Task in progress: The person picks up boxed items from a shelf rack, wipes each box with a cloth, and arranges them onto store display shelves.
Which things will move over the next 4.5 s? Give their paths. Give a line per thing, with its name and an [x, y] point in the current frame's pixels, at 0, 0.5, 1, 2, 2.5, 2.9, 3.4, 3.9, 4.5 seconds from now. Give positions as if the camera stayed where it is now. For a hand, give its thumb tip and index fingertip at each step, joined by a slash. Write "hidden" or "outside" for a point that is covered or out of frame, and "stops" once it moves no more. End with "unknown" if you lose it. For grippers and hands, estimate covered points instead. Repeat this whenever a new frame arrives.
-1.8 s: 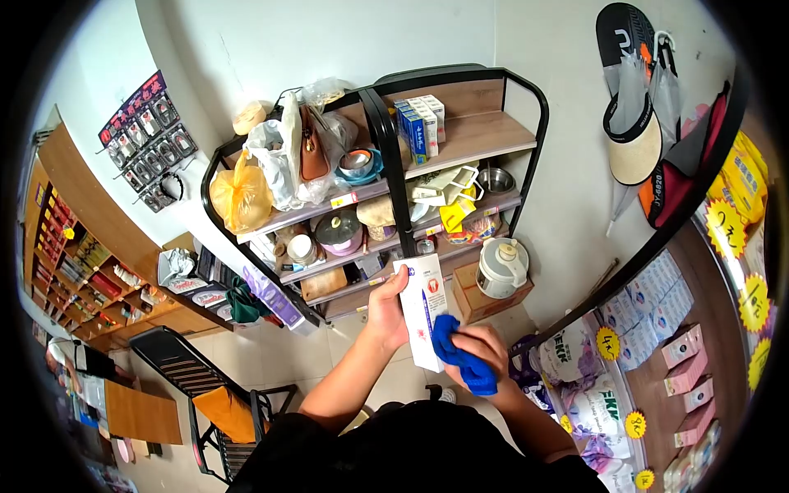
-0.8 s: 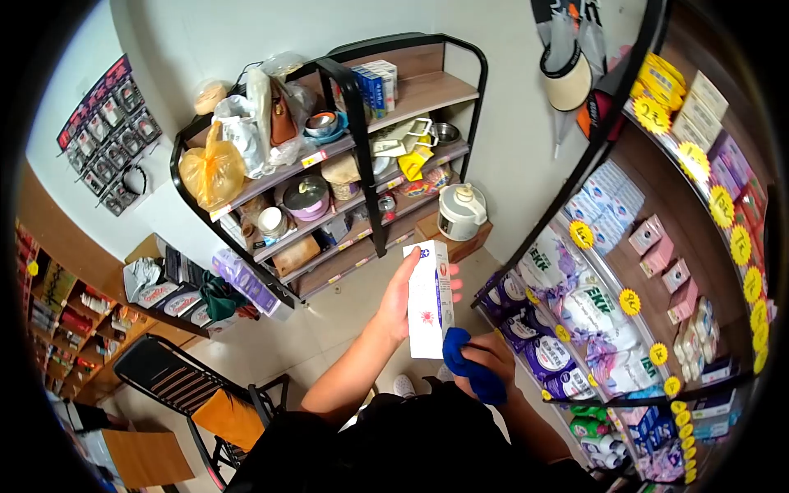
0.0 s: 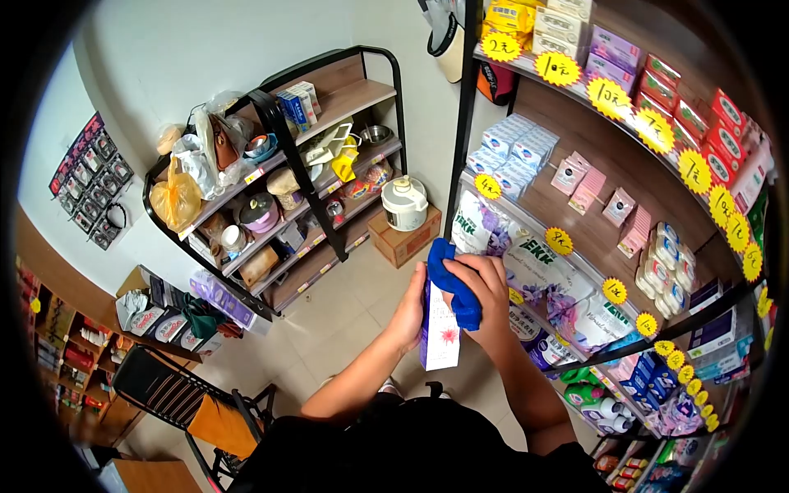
blue cloth: [452, 285] [491, 393] [474, 390] [515, 428] outside outside outside outside [694, 460]
white and purple toothpaste box: [440, 320] [476, 338] [462, 356] [483, 416] [570, 475] outside outside outside [668, 466]
left hand: [418, 262]/[453, 270] [461, 288]/[488, 298] [458, 307]/[473, 315] [510, 370]/[525, 378] [604, 439]/[604, 457] outside outside [665, 488]/outside [685, 444]/[683, 454]
right hand: [449, 290]/[450, 261] [477, 395]/[482, 378] [463, 388]/[474, 372] [508, 423]/[528, 413] outside outside unknown

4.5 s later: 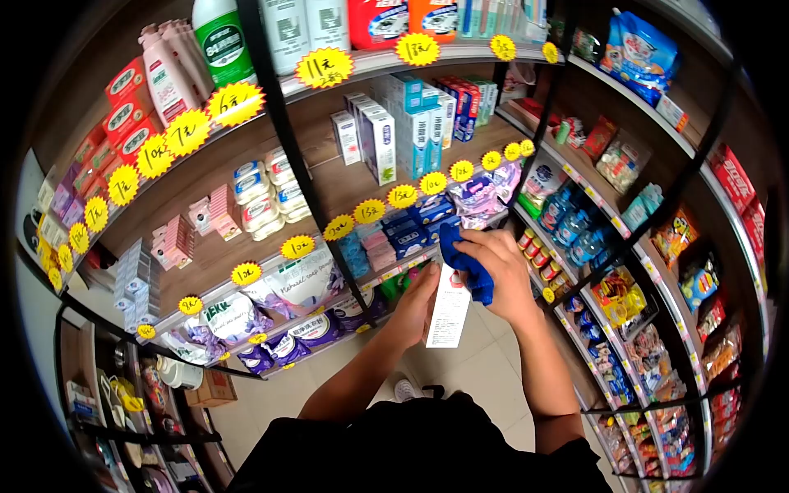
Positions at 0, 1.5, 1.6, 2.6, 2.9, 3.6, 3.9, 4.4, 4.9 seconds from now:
blue cloth: [466, 263] [509, 284] [519, 273] [479, 254] [420, 212] [404, 223] [412, 215] stops
white and purple toothpaste box: [450, 302] [480, 231] [480, 231] [471, 218] [405, 180] [349, 153] [353, 148] [354, 141] [353, 140]
left hand: [432, 267]/[455, 266] [455, 208]/[467, 207] [455, 208]/[469, 207] [446, 224]/[436, 207] [409, 211]/[388, 192] [350, 168]/[341, 156] [353, 161]/[344, 150] [353, 155]/[341, 144] [351, 153]/[339, 141]
right hand: [464, 275]/[462, 246] [502, 281]/[507, 266] [508, 273]/[515, 256] [463, 259]/[466, 230] [404, 222]/[418, 201] [390, 220]/[398, 202] [398, 214]/[405, 196] stops

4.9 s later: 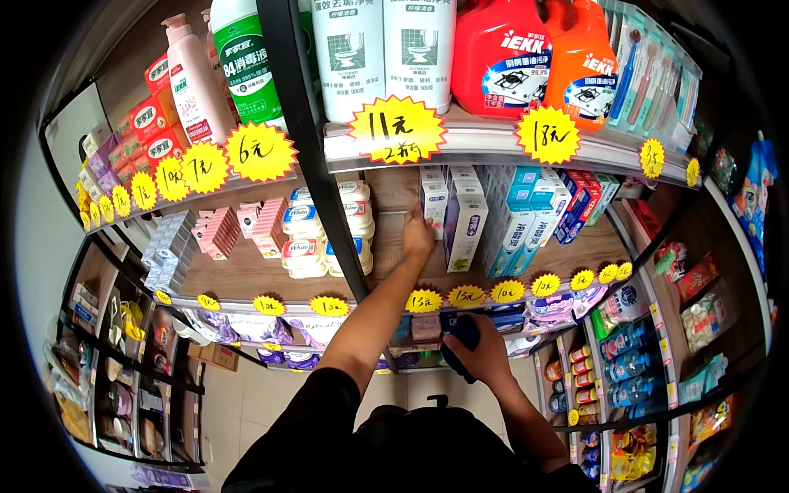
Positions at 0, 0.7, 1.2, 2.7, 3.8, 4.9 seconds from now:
blue cloth: [461, 341] [464, 339] [436, 359] [144, 393] [102, 330] [97, 305]
left hand: [429, 220]/[420, 200] [430, 222]/[411, 204] [417, 315]/[412, 307] [135, 394]/[137, 392] [75, 313]/[72, 310] [82, 301]/[77, 296]
right hand: [447, 340]/[465, 316] [452, 336]/[469, 315] [430, 350]/[428, 344] [139, 385]/[145, 390] [99, 317]/[101, 324] [95, 295]/[96, 303]

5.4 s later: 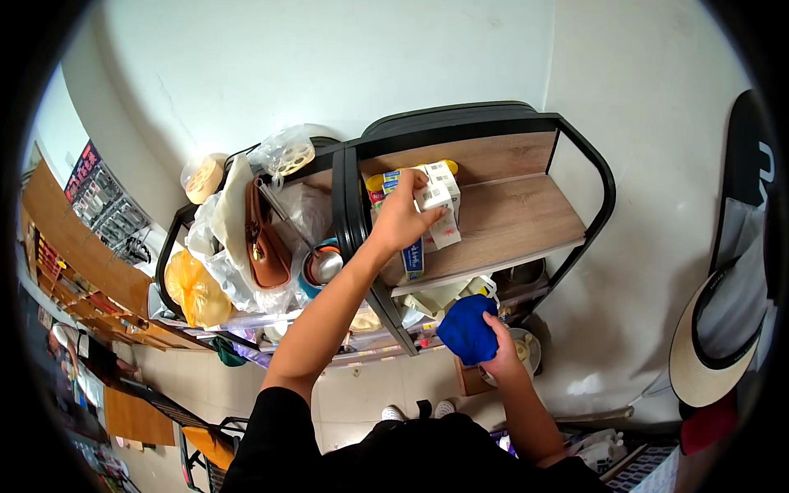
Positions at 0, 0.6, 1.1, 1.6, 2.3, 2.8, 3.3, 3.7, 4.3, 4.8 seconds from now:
blue cloth: [469, 329] [475, 322] [442, 350] [343, 402] [337, 458] outside outside outside outside outside
white and purple toothpaste box: [439, 214] [417, 301] [412, 351] [350, 395] [342, 434] [387, 473] outside outside outside outside
left hand: [439, 214]/[424, 185] [428, 305]/[417, 268] [420, 369]/[404, 337] [343, 408]/[336, 385] [336, 449]/[335, 434] outside/[379, 485] outside outside outside outside
right hand: [487, 314]/[470, 308] [492, 309]/[471, 301] [432, 369]/[435, 342] [353, 419]/[342, 402] [350, 476]/[339, 461] outside/[421, 492] outside outside outside outside

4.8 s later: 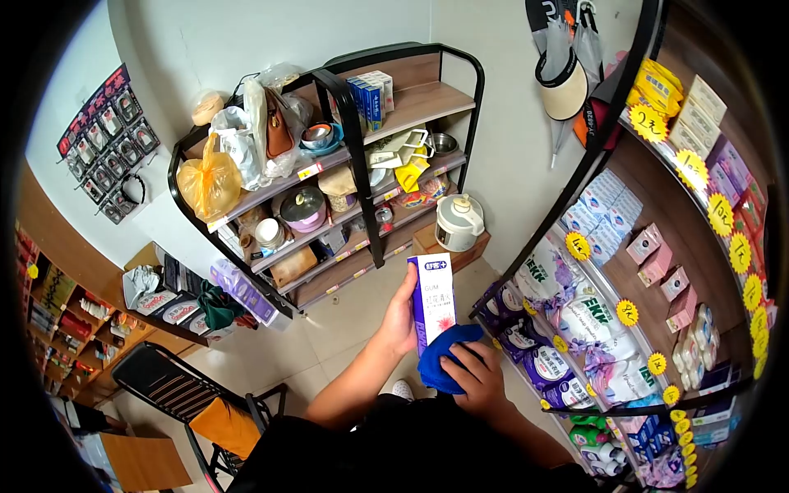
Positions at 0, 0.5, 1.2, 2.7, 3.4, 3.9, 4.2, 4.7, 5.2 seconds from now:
blue cloth: [446, 357] [520, 345] [544, 438] outside outside outside outside [677, 482] hidden
white and purple toothpaste box: [434, 308] [502, 366] [531, 410] outside outside outside [658, 490] [654, 492] [673, 486]
left hand: [407, 267]/[442, 270] [486, 322]/[514, 315] [512, 384]/[541, 372] [610, 485]/[615, 483] [664, 483]/[662, 486] [667, 480]/[662, 487] [679, 465]/[674, 476] [677, 467]/[674, 474] [690, 464]/[686, 475]
right hand: [454, 381]/[444, 360] [527, 366]/[523, 342] [552, 445]/[546, 441] outside outside outside outside outside/[681, 480] unknown

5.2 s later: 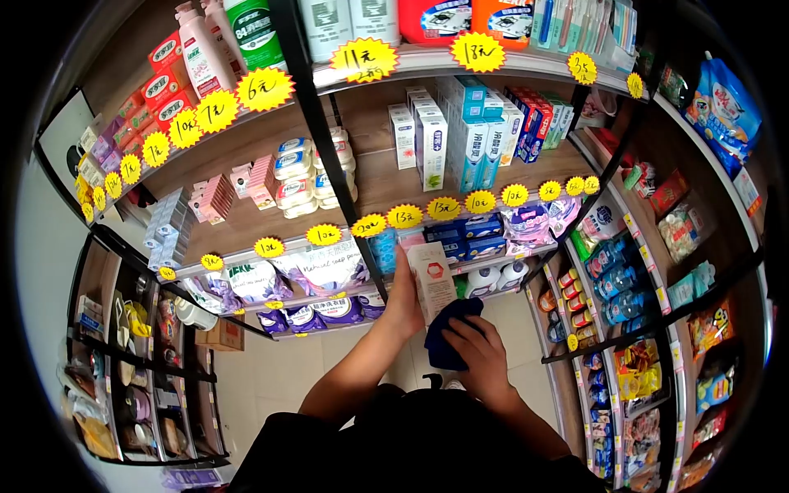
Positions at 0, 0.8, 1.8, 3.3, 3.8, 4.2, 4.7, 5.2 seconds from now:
blue cloth: [451, 334] [508, 314] [494, 314] [441, 237] [444, 236] [443, 235] [447, 245] [358, 313]
white and purple toothpaste box: [433, 288] [470, 271] [459, 270] [408, 153] stops
left hand: [403, 248]/[444, 250] [448, 247]/[470, 248] [434, 238]/[471, 220] [405, 160]/[393, 144] [405, 156]/[394, 139] [404, 156]/[394, 137] [403, 173]/[387, 160] [347, 308]/[347, 305]
right hand: [464, 360]/[446, 333] [498, 330]/[499, 313] [472, 326]/[470, 294] [432, 242]/[442, 221] [434, 239]/[443, 220] [434, 239]/[443, 220] [437, 241]/[443, 222] [347, 307]/[342, 292]

